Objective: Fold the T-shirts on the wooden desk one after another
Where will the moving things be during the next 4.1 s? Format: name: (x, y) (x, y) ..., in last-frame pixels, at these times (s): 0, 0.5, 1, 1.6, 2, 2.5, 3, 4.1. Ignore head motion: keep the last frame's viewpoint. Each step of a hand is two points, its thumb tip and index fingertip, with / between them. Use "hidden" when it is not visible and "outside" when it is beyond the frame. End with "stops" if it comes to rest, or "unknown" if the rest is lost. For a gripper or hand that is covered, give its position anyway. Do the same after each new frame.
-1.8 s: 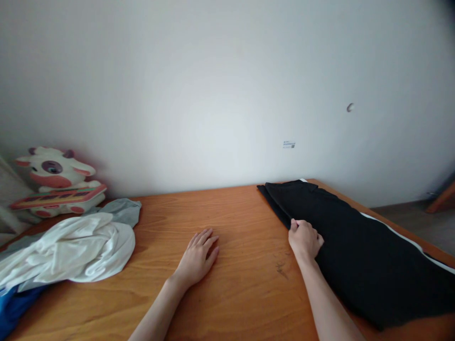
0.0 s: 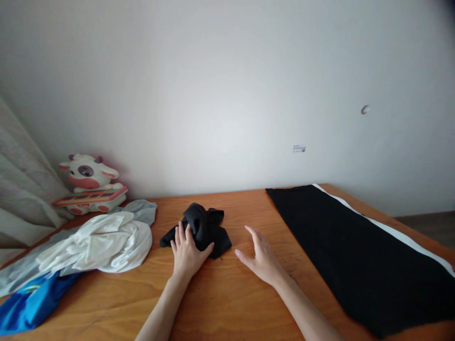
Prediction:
plain black T-shirt: (199, 230) (236, 256) (222, 247) (141, 227) (72, 222) (102, 236) stops
black T-shirt with white trim: (355, 253) (355, 253) (355, 253) (355, 253) (355, 253) (355, 253) (355, 253) (362, 246)
left hand: (209, 241)/(192, 225) (227, 253)/(223, 235) (219, 246)/(220, 230) (158, 231)/(147, 219) (98, 244)/(88, 224) (175, 237)/(173, 219) (224, 252)/(229, 243) (224, 252)/(228, 242)
right hand: (240, 250)/(246, 227) (236, 259)/(235, 239) (251, 241)/(228, 243) (240, 242)/(242, 236) (239, 245)/(238, 241) (239, 242)/(238, 241) (267, 228)/(266, 225) (308, 219)/(305, 222)

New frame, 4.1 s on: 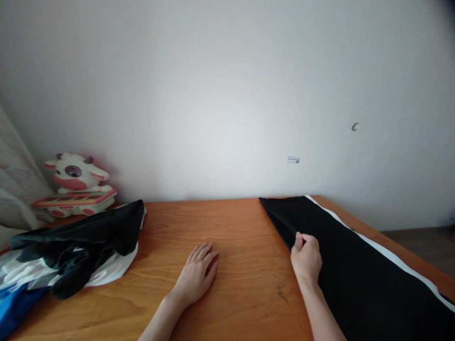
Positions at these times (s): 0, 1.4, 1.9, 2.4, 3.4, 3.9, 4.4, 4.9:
black T-shirt with white trim: (352, 265) (188, 265) (192, 261) (184, 270) (29, 201) (49, 253) (27, 266) (77, 253)
left hand: (213, 265)/(218, 254) (140, 251)/(134, 244) (211, 253)/(204, 274) (199, 256)/(183, 243) (62, 219)/(69, 199) (50, 294)/(78, 253) (93, 268)/(92, 251) (217, 265)/(221, 250)
right hand: (299, 233)/(296, 235) (238, 257)/(240, 259) (211, 292)/(201, 287) (229, 262)/(228, 253) (229, 265)/(230, 261) (227, 268)/(228, 266) (224, 270)/(224, 269) (235, 257)/(232, 253)

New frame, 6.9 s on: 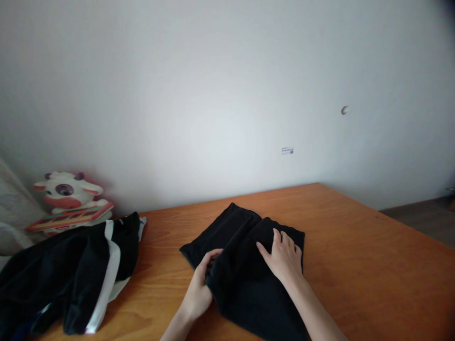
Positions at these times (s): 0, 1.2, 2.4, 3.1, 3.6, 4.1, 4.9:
black T-shirt with chest print: (245, 265) (230, 276) hidden (200, 246) (136, 232) (50, 271) (25, 289)
left hand: (227, 272)/(225, 252) (218, 253)/(221, 262) unknown
right hand: (262, 242)/(274, 230) (230, 271)/(235, 294) (243, 242)/(245, 243) (239, 256)/(241, 251) (235, 265)/(237, 261) (234, 269)/(236, 264) (237, 265)/(235, 247)

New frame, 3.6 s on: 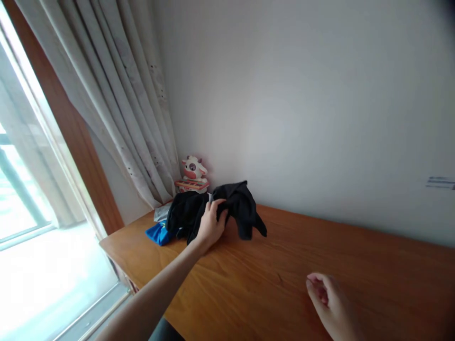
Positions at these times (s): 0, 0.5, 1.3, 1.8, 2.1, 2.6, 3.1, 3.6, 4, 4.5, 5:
black T-shirt with chest print: (238, 207) (191, 208) (182, 211) stops
left hand: (223, 211)/(224, 202) (197, 217)/(192, 206) (282, 269)/(280, 255) (280, 272)/(281, 258) (280, 272)/(281, 259) (275, 256)/(278, 252) (275, 259)/(278, 253) (275, 260)/(279, 254) (272, 248)/(272, 245) (234, 217)/(235, 219) (197, 201)/(189, 202)
right hand: (309, 282)/(309, 280) (305, 285)/(307, 283) (309, 285)/(308, 265) (300, 269)/(303, 267) (303, 271)/(301, 259) (303, 271)/(305, 260) unknown

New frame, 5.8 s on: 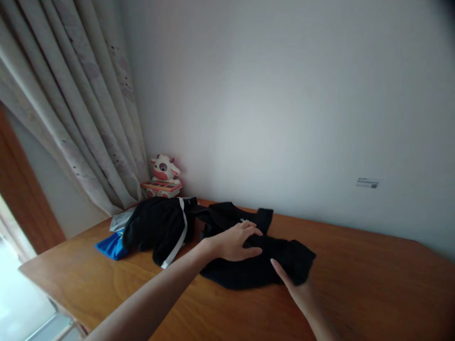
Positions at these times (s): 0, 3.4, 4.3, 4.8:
black T-shirt with chest print: (249, 251) (269, 272) (259, 272) (250, 269)
left hand: (260, 254)/(265, 236) (237, 239)/(244, 238) (237, 249)/(241, 242) (225, 233)/(220, 226)

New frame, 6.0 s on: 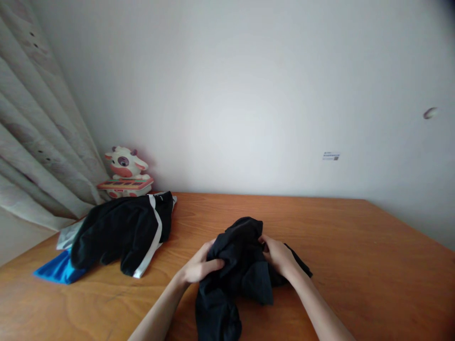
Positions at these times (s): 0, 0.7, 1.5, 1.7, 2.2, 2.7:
black T-shirt with chest print: (240, 265) (243, 243) (253, 248) (256, 249) stops
left hand: (222, 262)/(229, 247) (188, 225)/(187, 224) (204, 231)/(192, 218) (218, 247)/(218, 235) (195, 235)/(198, 240) (222, 260)/(228, 245)
right hand: (258, 249)/(258, 246) (296, 234)/(297, 232) (295, 226)/(291, 226) (286, 231)/(290, 233) (311, 226)/(320, 226) (291, 229)/(295, 230)

